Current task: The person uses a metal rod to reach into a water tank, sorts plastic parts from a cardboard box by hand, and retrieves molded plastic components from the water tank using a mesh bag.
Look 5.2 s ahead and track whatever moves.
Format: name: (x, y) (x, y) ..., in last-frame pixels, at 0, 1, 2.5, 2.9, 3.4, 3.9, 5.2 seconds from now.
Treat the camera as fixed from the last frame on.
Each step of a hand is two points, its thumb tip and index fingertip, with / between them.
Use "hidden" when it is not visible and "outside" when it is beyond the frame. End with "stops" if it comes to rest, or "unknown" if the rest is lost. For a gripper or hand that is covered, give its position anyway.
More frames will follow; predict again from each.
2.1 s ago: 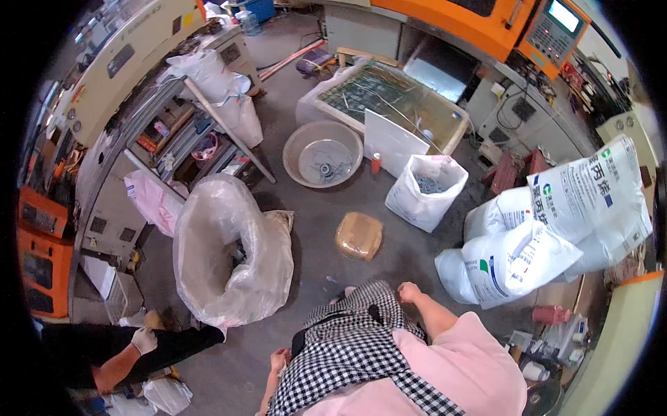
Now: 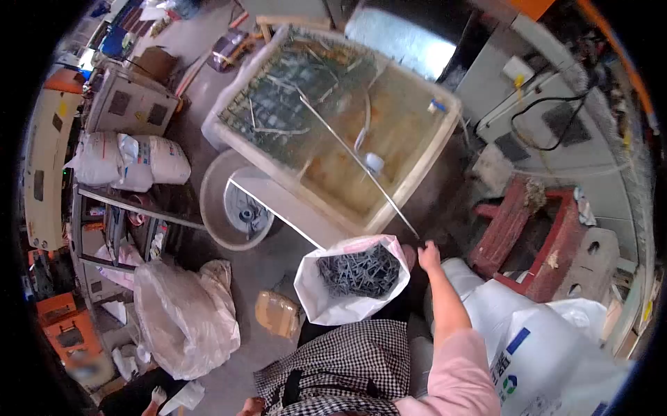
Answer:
long metal rod: (360, 164) (355, 157) (364, 185) (406, 191) (391, 169) (378, 173) (372, 145)
small grey pump with hose: (374, 162) (374, 162) (335, 139) (321, 133) (322, 124) (322, 119) hidden
left hand: (261, 399)/(262, 399) (281, 397)/(279, 396) (281, 367)/(285, 368) (285, 365)/(289, 366) (287, 374)/(289, 375) (290, 369)/(292, 370) (299, 369)/(301, 370)
right hand: (419, 247)/(427, 241) (395, 223)/(398, 221) (435, 246)/(444, 247) (462, 253)/(470, 255) (439, 224)/(444, 226) (434, 238)/(439, 241) (405, 187)/(409, 192)

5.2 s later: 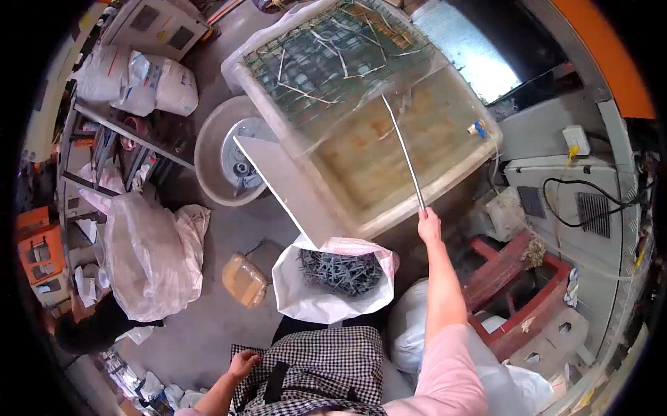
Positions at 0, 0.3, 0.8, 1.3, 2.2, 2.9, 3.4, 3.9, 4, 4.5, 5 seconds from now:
long metal rod: (404, 151) (392, 139) (384, 139) (386, 176) (379, 169) (389, 155) (348, 146) (316, 187) (316, 187) (316, 187) hidden
left hand: (257, 358)/(258, 358) (261, 358)/(261, 357) (261, 356)/(262, 355) (263, 353)/(263, 351) (264, 358)/(264, 357) (258, 361)/(260, 361) (236, 349)/(238, 345) (200, 347)/(204, 345) (203, 358)/(207, 356) (223, 400)/(226, 398) (219, 412)/(222, 411)
right hand: (421, 208)/(423, 213) (409, 189)/(410, 194) (400, 182)/(403, 188) (423, 249)/(426, 246) (414, 244)/(416, 244) (419, 259)/(423, 254) (407, 292)/(413, 292) (316, 349)/(320, 344) (325, 343)/(328, 338) (322, 362)/(320, 358) (231, 361)/(235, 361)

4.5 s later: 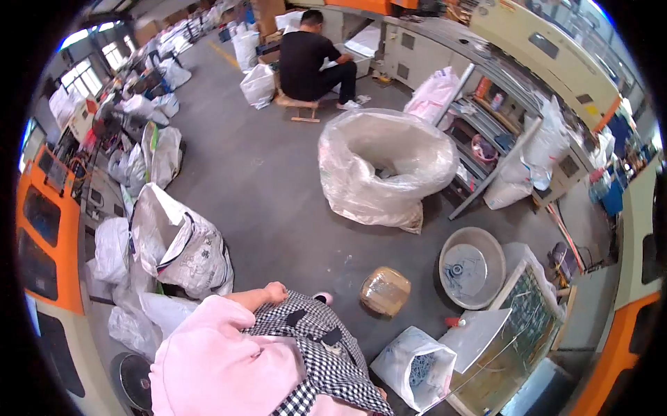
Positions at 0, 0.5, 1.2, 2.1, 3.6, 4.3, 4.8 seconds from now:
left hand: (287, 298)/(285, 298) (226, 256)/(227, 258) (210, 202)/(212, 204) (182, 131)/(183, 132) (207, 79)/(208, 80) (206, 85)/(206, 87) (205, 87)/(205, 89)
right hand: (369, 391)/(370, 387) (351, 315)/(352, 318) (314, 197)/(317, 196) (256, 120)/(258, 122) (246, 80)/(247, 82) (249, 78)/(251, 79) (247, 70)/(248, 73)

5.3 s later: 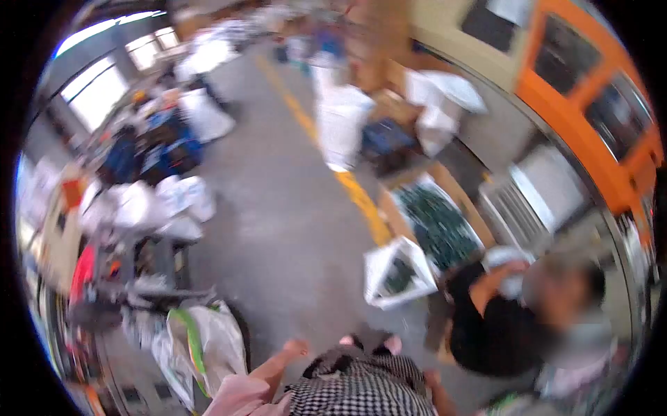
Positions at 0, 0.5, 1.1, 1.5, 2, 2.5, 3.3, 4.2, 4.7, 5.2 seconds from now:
left hand: (302, 348)/(303, 349) (299, 340)/(301, 342) (308, 334)/(309, 337) (307, 339)/(307, 340) (331, 333)/(323, 335) (308, 288)/(305, 287) (318, 158)/(318, 165) (443, 203)/(446, 203) (455, 219)/(453, 220) (454, 218)/(451, 216)
right hand: (419, 378)/(422, 376) (415, 368)/(414, 369) (417, 368)/(417, 370) (417, 366)/(416, 367) (400, 348)/(406, 351) (375, 318)/(383, 325) (355, 209)/(358, 214) (454, 238)/(460, 238) (440, 219)/(454, 219) (439, 224)/(451, 230)

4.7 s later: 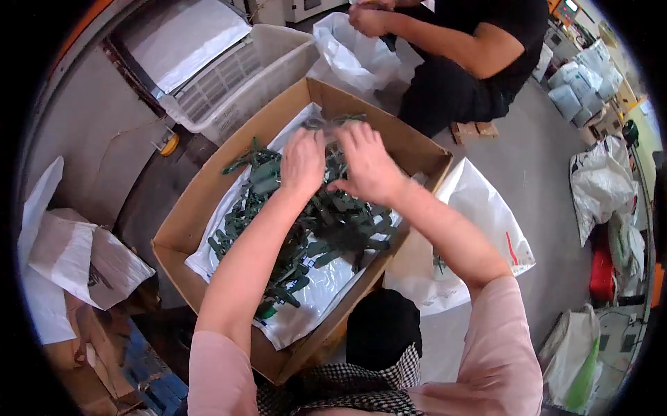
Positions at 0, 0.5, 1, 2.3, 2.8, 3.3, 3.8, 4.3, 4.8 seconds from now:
left hand: (326, 133)/(316, 146) (335, 127)/(323, 144) (325, 129)/(325, 127) (336, 151)/(333, 137) (340, 147)/(344, 152) (334, 113)/(353, 120) (298, 151)/(298, 155) (316, 166)/(306, 156) (311, 131)/(316, 148)
right hand: (338, 180)/(341, 128) (342, 185)/(342, 147) (371, 163)/(371, 160) (365, 156)/(363, 154) (345, 176)/(338, 126) (342, 180)/(334, 135) (367, 177)/(365, 166) (323, 158)/(325, 155) (332, 177)/(331, 117)

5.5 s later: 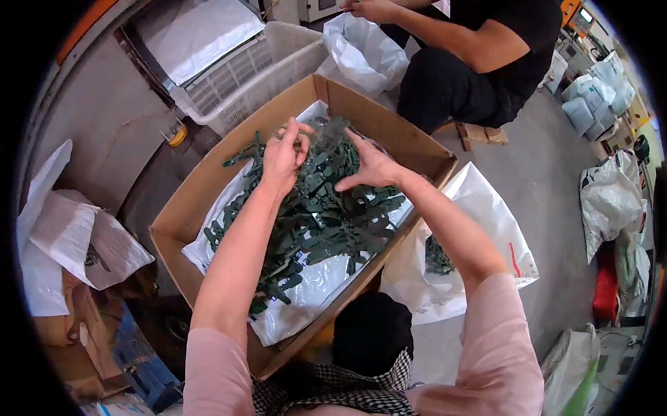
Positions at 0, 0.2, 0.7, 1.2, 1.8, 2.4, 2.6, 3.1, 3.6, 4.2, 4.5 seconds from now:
branched green plastic molding: hidden hidden hidden hidden (288, 153) (311, 122) (319, 103) (300, 121) (317, 141) hidden hidden
left hand: (298, 120)/(313, 132) (312, 121)/(324, 135) (465, 263)/(471, 254) (333, 236)/(336, 223) (276, 181)/(270, 163) (314, 137)/(314, 129) (319, 125)/(319, 118) (319, 131)/(315, 129) (292, 127)/(309, 133) (267, 144)/(280, 153) (312, 154)/(303, 159)
right hand: (339, 185)/(350, 135) (333, 175)/(327, 157) (402, 149)/(399, 127) (314, 162)/(326, 131) (314, 154)/(309, 144) (333, 136)/(337, 112) (339, 140)/(338, 127) (325, 164)/(331, 110) (315, 177)/(311, 105) (343, 183)/(330, 177) (327, 155)/(326, 144)

